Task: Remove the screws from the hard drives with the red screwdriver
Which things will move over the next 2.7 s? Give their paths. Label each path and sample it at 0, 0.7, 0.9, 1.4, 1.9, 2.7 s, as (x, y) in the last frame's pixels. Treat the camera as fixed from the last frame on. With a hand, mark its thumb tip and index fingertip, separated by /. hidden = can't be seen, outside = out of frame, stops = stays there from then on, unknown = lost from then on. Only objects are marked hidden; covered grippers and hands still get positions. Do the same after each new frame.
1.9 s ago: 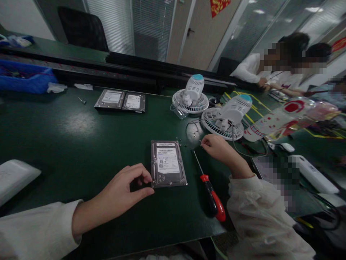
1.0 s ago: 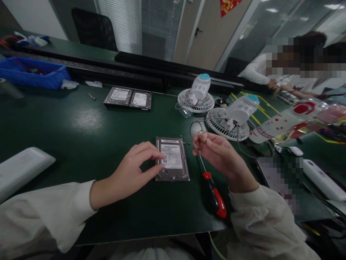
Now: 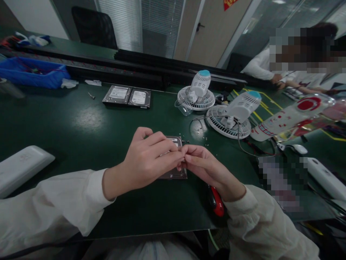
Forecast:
small metal screw: (183, 155) (158, 154) stops
left hand: (179, 154)/(183, 157) (156, 155)/(156, 158) (155, 155)/(155, 157) (154, 154)/(155, 156) (155, 153)/(154, 156) (157, 154)/(154, 155)
right hand: (185, 156)/(181, 156) (195, 144)/(190, 145) (197, 143)/(192, 147) stops

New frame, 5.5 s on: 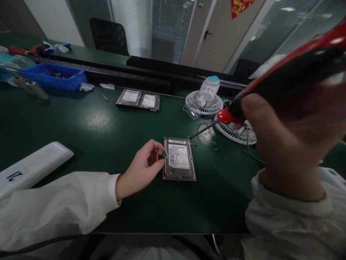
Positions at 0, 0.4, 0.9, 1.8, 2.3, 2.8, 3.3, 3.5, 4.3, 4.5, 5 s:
red and black screwdriver: (254, 100) (189, 118) (185, 113) (176, 112) (182, 116) (180, 117) (181, 120) stops
right hand: (239, 95)/(278, 42) (181, 131)/(203, 85) (177, 123)/(196, 88) (173, 110)/(174, 89) (173, 105)/(173, 92) (180, 104)/(168, 80) (185, 108)/(163, 84) (181, 108)/(166, 101) (188, 105)/(166, 83) (180, 113)/(165, 84) (189, 106)/(169, 85)

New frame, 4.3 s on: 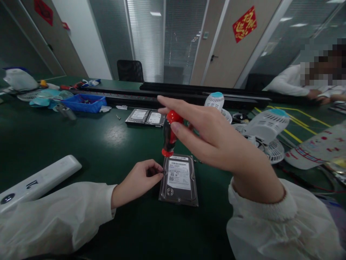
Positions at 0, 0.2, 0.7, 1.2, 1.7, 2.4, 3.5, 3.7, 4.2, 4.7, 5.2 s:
right hand: (169, 121)/(151, 104) (162, 129)/(152, 104) (171, 123)/(154, 105) (163, 128)/(161, 118) (169, 117)/(155, 105) (167, 121)/(153, 106) (169, 126)/(154, 115) (169, 127)/(156, 117) (166, 129)/(159, 120) (165, 129)/(162, 120) (171, 133)/(157, 116)

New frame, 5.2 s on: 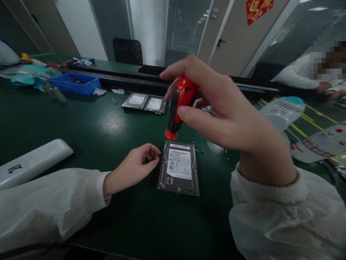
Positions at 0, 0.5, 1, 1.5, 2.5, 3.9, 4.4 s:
left hand: (159, 161)/(160, 156) (145, 165)/(153, 153) (145, 165)/(152, 152) (161, 163)/(162, 161) stops
right hand: (178, 110)/(160, 87) (161, 110)/(164, 95) (177, 104)/(155, 83) (169, 97)/(168, 96) (172, 102)/(154, 80) (165, 102)/(167, 86) (169, 95)/(164, 90)

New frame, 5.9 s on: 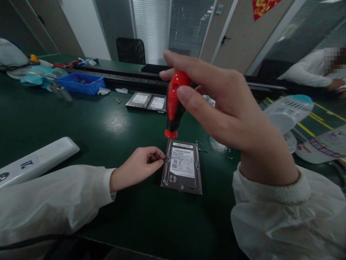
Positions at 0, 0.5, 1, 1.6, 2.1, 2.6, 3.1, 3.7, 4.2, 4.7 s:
red and black screwdriver: (175, 112) (179, 114) (182, 115) (184, 115) (183, 114) (184, 115) (186, 117) (185, 116) (187, 116) (184, 115)
right hand: (179, 89)/(157, 61) (176, 94)/(158, 81) (176, 92)/(165, 92) (174, 96)/(166, 81) (178, 93)/(172, 90) (188, 103)/(180, 95) (177, 101)/(181, 101) (189, 105)/(174, 98) (178, 100)/(183, 95) (181, 96)/(176, 88)

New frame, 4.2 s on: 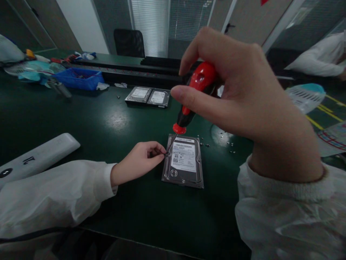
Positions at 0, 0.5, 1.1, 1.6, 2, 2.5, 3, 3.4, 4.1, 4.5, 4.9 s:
red and black screwdriver: (189, 105) (186, 105) (180, 101) (184, 103) (179, 103) (181, 101) (179, 101) (175, 101) (179, 103) (181, 102) (183, 104)
right hand: (178, 87)/(184, 82) (182, 82)/(177, 75) (181, 80)/(167, 64) (165, 94)/(171, 65) (180, 88)/(161, 59) (174, 88)/(165, 55) (188, 85)/(157, 41) (179, 91)/(153, 55) (176, 89)/(158, 58) (182, 77)/(163, 59) (184, 75)/(161, 63)

